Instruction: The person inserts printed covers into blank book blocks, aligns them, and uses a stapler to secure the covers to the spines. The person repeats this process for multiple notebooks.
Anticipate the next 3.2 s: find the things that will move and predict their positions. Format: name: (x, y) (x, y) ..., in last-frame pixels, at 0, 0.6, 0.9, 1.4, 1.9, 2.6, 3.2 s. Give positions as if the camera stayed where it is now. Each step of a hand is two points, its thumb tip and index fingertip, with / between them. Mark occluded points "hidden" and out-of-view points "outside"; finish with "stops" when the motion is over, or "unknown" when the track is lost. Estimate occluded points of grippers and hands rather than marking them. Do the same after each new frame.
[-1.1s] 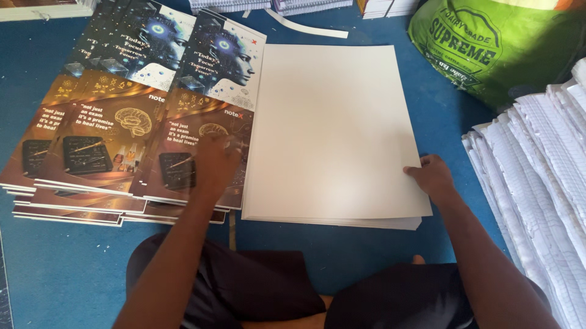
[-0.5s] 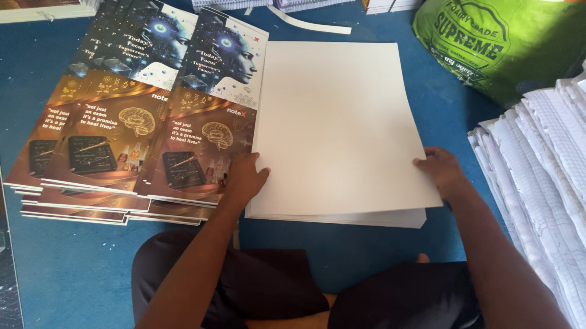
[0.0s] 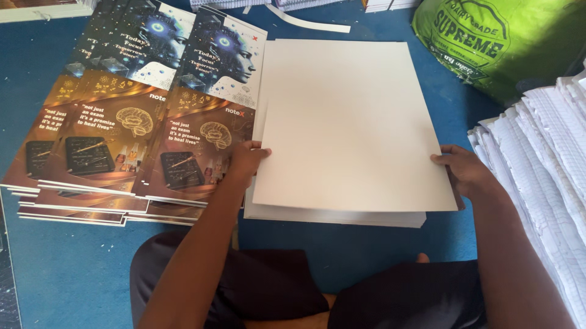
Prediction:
printed cover sheet with white back: (348, 123) (360, 126) (359, 128) (357, 126) (357, 126) (358, 125) (348, 125)
left hand: (270, 151)/(266, 147) (283, 157)/(273, 154) (283, 158)/(273, 140) (283, 157)/(273, 139) (280, 154)/(274, 144) (299, 155)/(293, 144) (298, 152)/(295, 140)
right hand: (433, 154)/(432, 151) (438, 150)/(442, 144) (438, 149)/(442, 145) (433, 146)/(438, 147) (431, 141)/(440, 146) (373, 121)/(387, 125) (354, 126)/(370, 80)

